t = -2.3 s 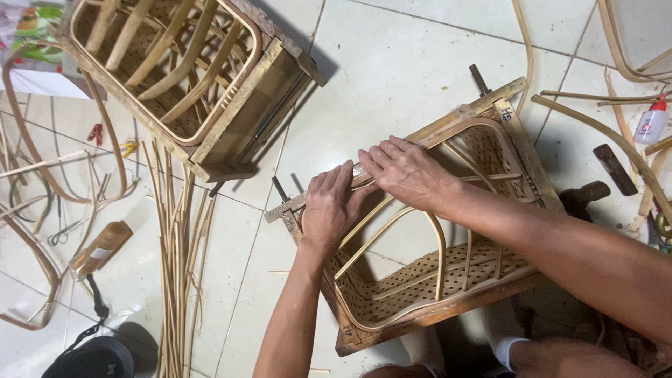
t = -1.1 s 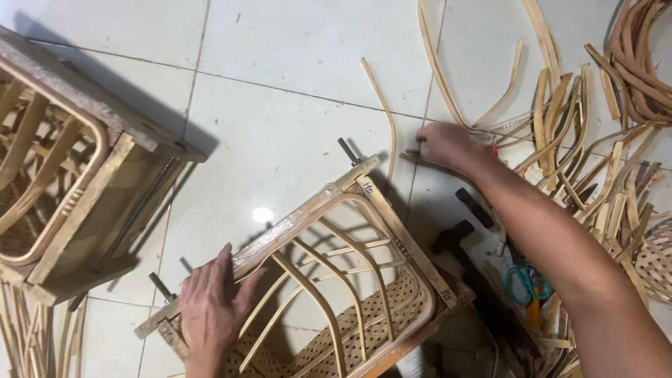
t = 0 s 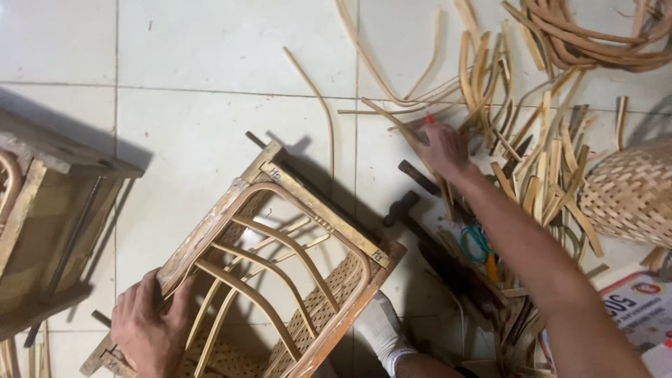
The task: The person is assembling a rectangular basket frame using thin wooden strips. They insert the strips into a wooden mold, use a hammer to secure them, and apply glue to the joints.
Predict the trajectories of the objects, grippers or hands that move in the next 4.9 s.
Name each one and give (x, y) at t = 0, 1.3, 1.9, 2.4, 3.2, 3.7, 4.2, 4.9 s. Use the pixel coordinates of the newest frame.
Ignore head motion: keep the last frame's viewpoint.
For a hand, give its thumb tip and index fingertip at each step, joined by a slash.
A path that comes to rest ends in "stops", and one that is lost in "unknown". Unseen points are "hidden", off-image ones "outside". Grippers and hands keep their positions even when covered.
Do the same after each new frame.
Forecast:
wooden mold with woven basket and thin ribs: (262, 283) (274, 290) (280, 248) (306, 263) (310, 271) (308, 265) (318, 263) (311, 264)
wide bowed bamboo rib: (257, 299) (257, 299) (245, 287) (260, 313) (265, 317) (263, 311) (268, 309) (268, 308)
long curved bamboo strip: (415, 144) (379, 176) stops
left hand: (186, 285)/(156, 281) (190, 286)/(160, 277) (263, 369)/(237, 343) outside/(292, 371) outside outside/(295, 376) (208, 278)/(174, 261) (216, 276)/(189, 274)
right hand: (410, 145)/(418, 132) (406, 53)/(403, 50) (200, 242)/(185, 212) (196, 296)/(187, 274) (207, 298)/(199, 282) (212, 304)/(203, 285) (218, 300)/(210, 280) (227, 290)/(223, 265)

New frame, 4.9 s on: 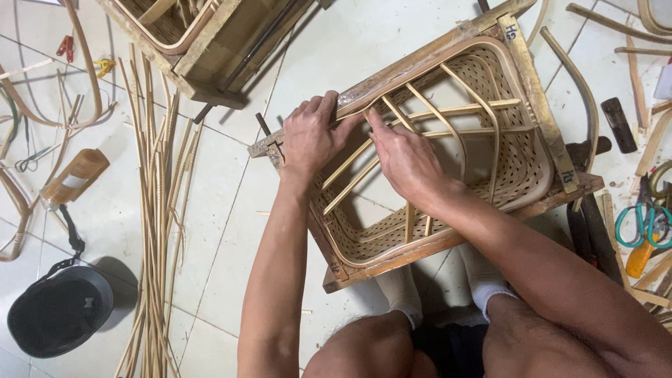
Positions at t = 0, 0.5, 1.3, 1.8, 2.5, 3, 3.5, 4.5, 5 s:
wooden mold with woven basket and thin ribs: (420, 155) (421, 153) (420, 145) (397, 140) (398, 149) (382, 146) (352, 153) (366, 146) (430, 131)
red-handled pliers: hidden hidden hidden hidden hidden hidden hidden (614, 256) (632, 258)
wide bowed bamboo rib: (404, 173) (402, 171) (399, 168) (419, 164) stops
left hand: (363, 117)/(334, 103) (358, 112)/(335, 101) (354, 113)/(334, 97) (393, 228)/(377, 195) (361, 224)/(369, 215) (348, 277)/(349, 284) (343, 253)/(343, 262) (343, 239)/(342, 250) (370, 251)/(378, 261)
right hand: (376, 136)/(377, 109) (373, 127)/(371, 105) (369, 123)/(366, 104) (504, 164)/(504, 141) (625, 212)/(631, 206) (546, 281)/(545, 284) (573, 255)/(588, 238) (611, 275)/(623, 266) (599, 264)/(625, 263)

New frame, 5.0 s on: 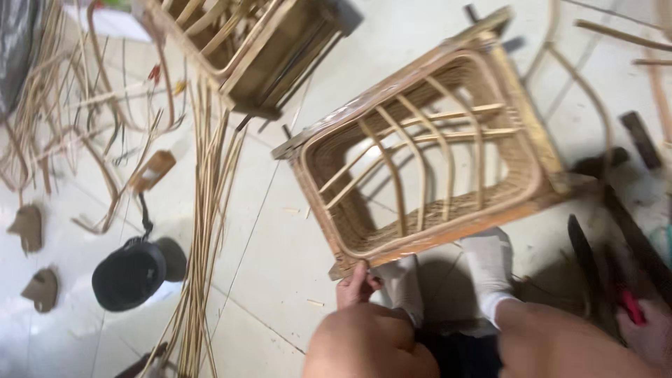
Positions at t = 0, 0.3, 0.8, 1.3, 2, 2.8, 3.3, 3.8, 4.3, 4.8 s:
wooden mold with woven basket and thin ribs: (420, 158) (424, 163) (421, 156) (423, 159) (383, 161) (410, 159) (418, 159) (417, 153) (418, 155) (408, 150)
ball-peen hammer: (625, 215) hidden hidden hidden hidden (599, 221) (649, 259) (460, 224) (450, 235) (466, 233)
red-handled pliers: (625, 294) (541, 274) (373, 235) (362, 237) (446, 184) outside stops
left hand: (361, 266)/(369, 277) (358, 275)/(368, 284) (361, 272)/(368, 275) (369, 271)/(371, 272) (353, 284)/(360, 286) (392, 266)/(378, 243) (394, 272)/(378, 249) (386, 276)/(374, 251) (374, 270)/(374, 253) (385, 269)/(372, 244)

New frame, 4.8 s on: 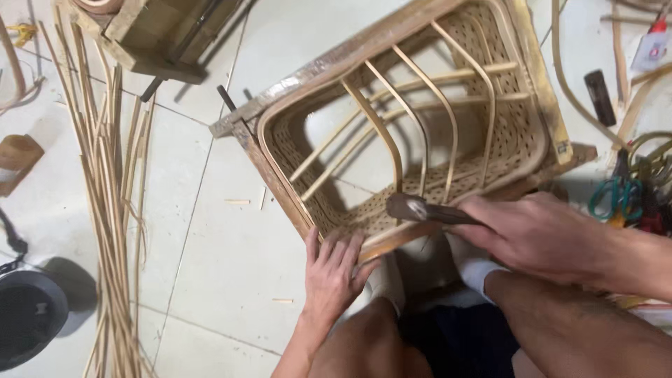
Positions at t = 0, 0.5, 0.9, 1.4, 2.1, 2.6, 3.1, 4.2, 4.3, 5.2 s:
wooden mold with woven basket and thin ribs: (399, 126) (416, 131) (422, 151) (406, 158) (407, 150) (414, 153) (405, 141) (409, 144) (404, 137) (384, 122)
ball-peen hammer: (462, 217) (454, 245) (503, 247) (443, 100) (600, 24) (479, 55) (632, 203) (584, 38) (583, 32) (447, 170)
left hand: (373, 263)/(358, 237) (369, 258)/(360, 239) (367, 249)/(353, 224) (352, 108)/(323, 77) (341, 96)/(311, 76) (339, 102)/(314, 81) (334, 101)/(306, 79) (306, 135)/(283, 137) (307, 137)/(285, 139) (331, 191)/(304, 165)
right hand: (467, 245)/(472, 239) (452, 271)/(445, 241) (504, 257)/(492, 215) (448, 125)/(434, 89) (595, 55)/(573, 35) (489, 71)/(472, 62) (615, 195)/(590, 184) (572, 52)/(559, 71) (578, 41)/(565, 69) unknown

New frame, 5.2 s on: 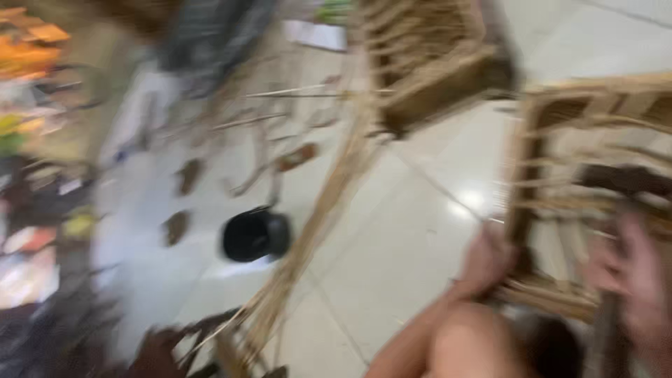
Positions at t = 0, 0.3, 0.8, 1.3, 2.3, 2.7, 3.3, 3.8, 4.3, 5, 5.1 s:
wooden mold with woven basket and thin ribs: (598, 200) (639, 219) (658, 213) (653, 219) (627, 209) (627, 209) (627, 209) (661, 217) (607, 221) (610, 223) (640, 227)
ball-peen hammer: (671, 253) (617, 274) (613, 264) (607, 270) outside outside outside outside outside outside outside
left hand: (519, 241)/(499, 214) (534, 260)/(523, 226) (539, 270)/(527, 232) (549, 261)/(524, 232) (523, 256)/(506, 223) (517, 346)/(507, 332) (490, 299)/(485, 291) (508, 219)/(494, 202) (541, 202)/(520, 181) (525, 242)/(503, 187) (522, 258)/(528, 202)

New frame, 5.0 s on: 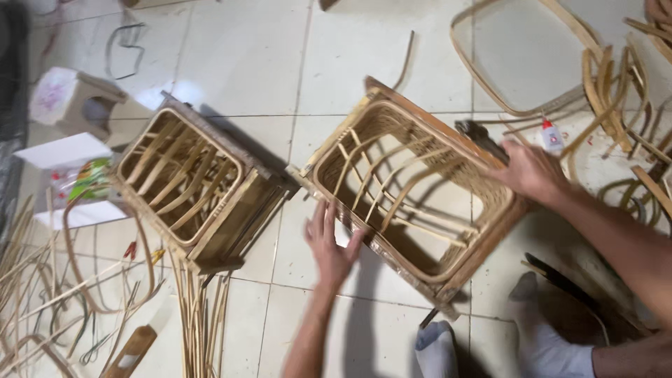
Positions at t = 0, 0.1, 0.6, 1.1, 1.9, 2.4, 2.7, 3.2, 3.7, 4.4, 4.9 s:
wooden mold with woven basket and thin ribs: (404, 194) (418, 189) (423, 190) (407, 216) (405, 216) (406, 220) (409, 232) (407, 225) (404, 226) (414, 221) (408, 223)
ball-peen hammer: (494, 149) (506, 141) (465, 97) (498, 198) (481, 198) (479, 216) (486, 217) (497, 224) (566, 188) (540, 143) (540, 143)
wide bowed bamboo rib: (410, 184) (410, 184) (410, 184) (410, 184) (410, 184) (410, 184) (410, 184) (410, 184) (410, 184) (410, 184) (438, 191)
left hand: (368, 230)/(335, 201) (375, 244)/(355, 203) (432, 259)/(403, 243) (452, 275)/(436, 248) (454, 272)/(448, 253) (453, 278)/(444, 256) (441, 292)/(427, 267) (449, 280)/(436, 255) (446, 277)/(430, 255) (392, 176)/(388, 160) (387, 166)/(387, 161)
right hand: (486, 174)/(505, 159) (497, 166)/(514, 145) (458, 124)/(463, 111) (503, 219)/(510, 221) (488, 227)/(486, 225) (486, 241)/(482, 232) (498, 239)/(496, 240) (516, 243)/(512, 237) (557, 195)/(570, 208) (483, 162)/(481, 163) (425, 157)/(412, 169)

